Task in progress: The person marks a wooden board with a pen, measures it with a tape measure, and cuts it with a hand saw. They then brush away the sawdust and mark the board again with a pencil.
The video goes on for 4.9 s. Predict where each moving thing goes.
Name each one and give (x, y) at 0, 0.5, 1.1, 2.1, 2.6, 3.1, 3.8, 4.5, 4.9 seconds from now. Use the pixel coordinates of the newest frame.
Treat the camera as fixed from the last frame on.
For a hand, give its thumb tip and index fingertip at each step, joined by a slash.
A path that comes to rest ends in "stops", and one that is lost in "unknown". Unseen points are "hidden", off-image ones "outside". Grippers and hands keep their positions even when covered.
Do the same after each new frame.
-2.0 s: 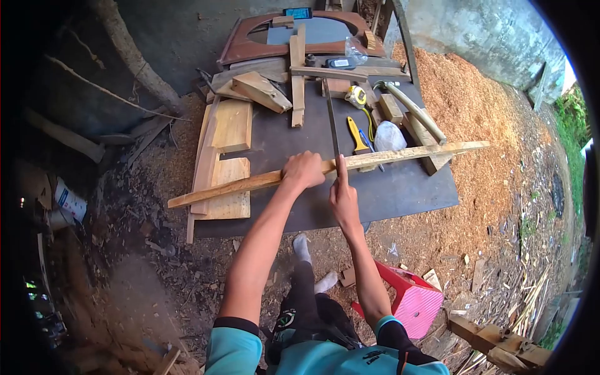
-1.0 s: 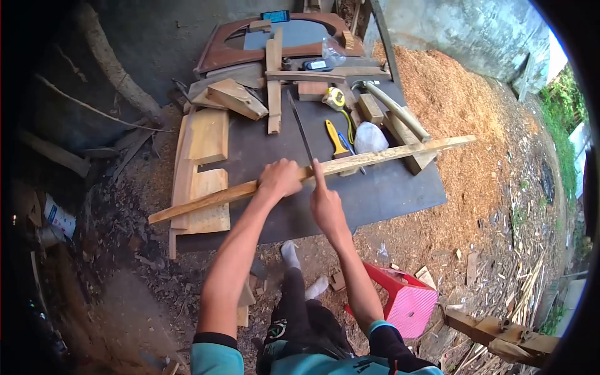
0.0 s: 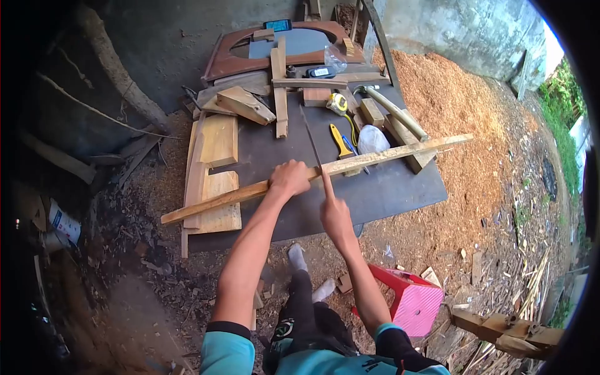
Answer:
long narrow wooden board: (317, 172) (313, 173) (317, 172) (329, 170) (328, 170) (325, 169) (323, 174) (315, 177) (313, 177)
hand saw: (315, 150) (318, 162) (319, 163) (314, 147) (328, 190) (375, 212) (319, 167) (314, 146) (313, 169)
right hand: (330, 213)/(331, 180) (333, 219)/(332, 183) (331, 216)/(334, 183) (327, 205)/(329, 172) (338, 254)/(343, 223) (373, 280)/(386, 250) (327, 211)/(337, 185) (319, 197)/(325, 167) (320, 222)/(323, 188)

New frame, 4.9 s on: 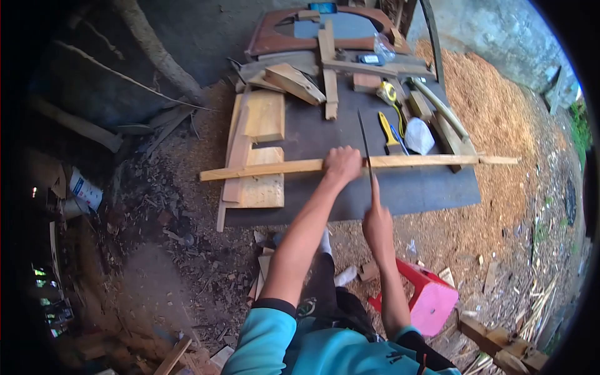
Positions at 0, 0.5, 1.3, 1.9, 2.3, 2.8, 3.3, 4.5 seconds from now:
hand saw: (367, 155) (367, 146) (370, 162) (371, 164) (368, 143) (370, 162) (367, 148) (375, 145)
right hand: (367, 208)/(374, 175) (370, 191)/(377, 161) (372, 209)/(381, 182) (375, 216)/(383, 185) (372, 199)/(380, 167) (371, 212)/(380, 180) (370, 210)/(378, 176) (376, 187)/(380, 190)

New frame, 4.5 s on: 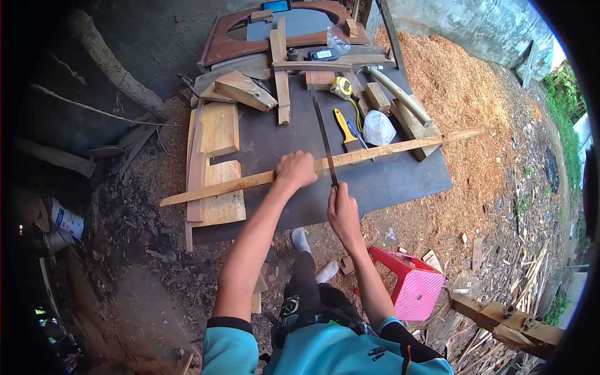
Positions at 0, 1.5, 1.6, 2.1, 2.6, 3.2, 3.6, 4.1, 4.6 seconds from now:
hand saw: (327, 147) (315, 140) (315, 136) (316, 144) (325, 174) (323, 164) (325, 169) (314, 137) (326, 179)
right hand: (332, 190)/(337, 193) (321, 178)/(327, 173) (321, 177)/(328, 172) (323, 180)/(329, 177) (335, 220)/(339, 215) (330, 212)/(336, 211) (331, 218)/(335, 215) (323, 186)/(328, 172) (331, 215)/(338, 196)

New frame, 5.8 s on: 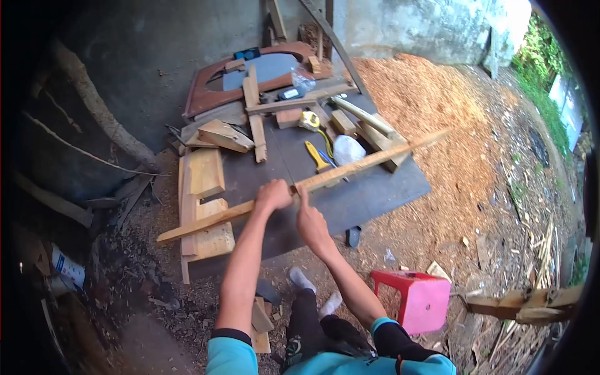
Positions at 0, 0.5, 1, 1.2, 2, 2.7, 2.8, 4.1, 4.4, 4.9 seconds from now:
long narrow wooden board: (306, 185) (308, 184) (308, 184) (306, 185) (293, 189) (295, 187) (295, 186) (295, 187) (294, 186) (295, 178)
hand saw: (289, 172) (293, 185) (292, 182) (295, 185) (284, 168) (290, 177) (292, 182) (283, 158) (311, 222) (304, 194)
right hand: (304, 213)/(305, 188) (309, 234)/(307, 203) (307, 232)/(306, 202) (312, 231)/(310, 202) (304, 214)/(300, 184) (309, 225)/(306, 194) (311, 228)/(306, 196) (304, 213)/(299, 180) (333, 272)/(337, 234) (326, 243)/(327, 222)

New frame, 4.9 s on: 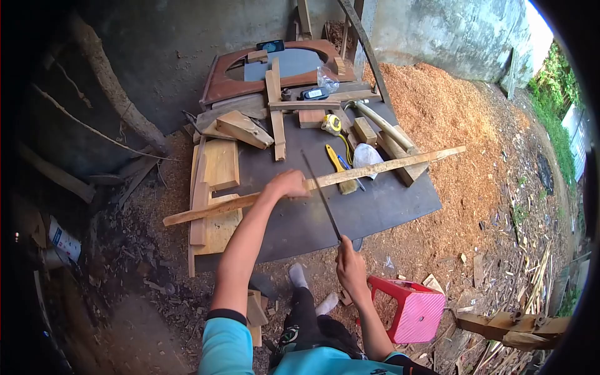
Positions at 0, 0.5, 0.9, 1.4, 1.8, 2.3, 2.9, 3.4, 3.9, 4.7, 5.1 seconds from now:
long narrow wooden board: (316, 183) (315, 179) (312, 179) (314, 177) (315, 178) (314, 178) (310, 179) (310, 179) (310, 178) (304, 181) (304, 181)
hand saw: (324, 202) (317, 194) (316, 197) (306, 159) (316, 193) (306, 161) (310, 180) (321, 207) (319, 207) (321, 215) (319, 213)
left hand: (305, 196)/(297, 194) (301, 187)/(295, 182) (299, 185)/(297, 181) (302, 183)/(297, 180) (300, 186)/(297, 183) (300, 183)/(296, 180) (299, 186)/(296, 183) (300, 185)/(298, 182) (296, 194)/(294, 182) unknown
right hand: (341, 252)/(345, 232) (327, 249)/(330, 221) (326, 234)/(325, 211) (319, 211)/(319, 183) (326, 244)/(327, 219) (319, 216)/(319, 187) (323, 222)/(322, 199) (337, 265)/(338, 239) (331, 266)/(334, 238) stops

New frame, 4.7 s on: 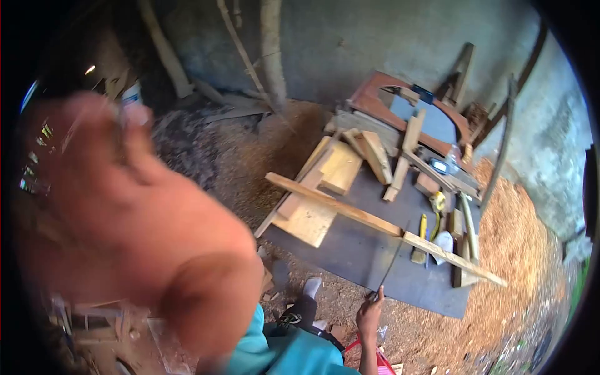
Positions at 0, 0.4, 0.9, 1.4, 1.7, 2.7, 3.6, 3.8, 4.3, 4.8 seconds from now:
hand saw: (391, 265) (391, 263) (393, 263) (392, 263) (393, 265) (394, 262) (413, 217) (398, 256) stops
right hand: (368, 304)/(384, 288) (366, 305)/(384, 286) (372, 307)/(386, 287) (362, 313)/(382, 288) (373, 309)/(388, 287) (369, 308)/(388, 289) (393, 261)/(409, 240) (374, 303)/(392, 283) (383, 297)/(391, 294) (376, 293)/(380, 294)

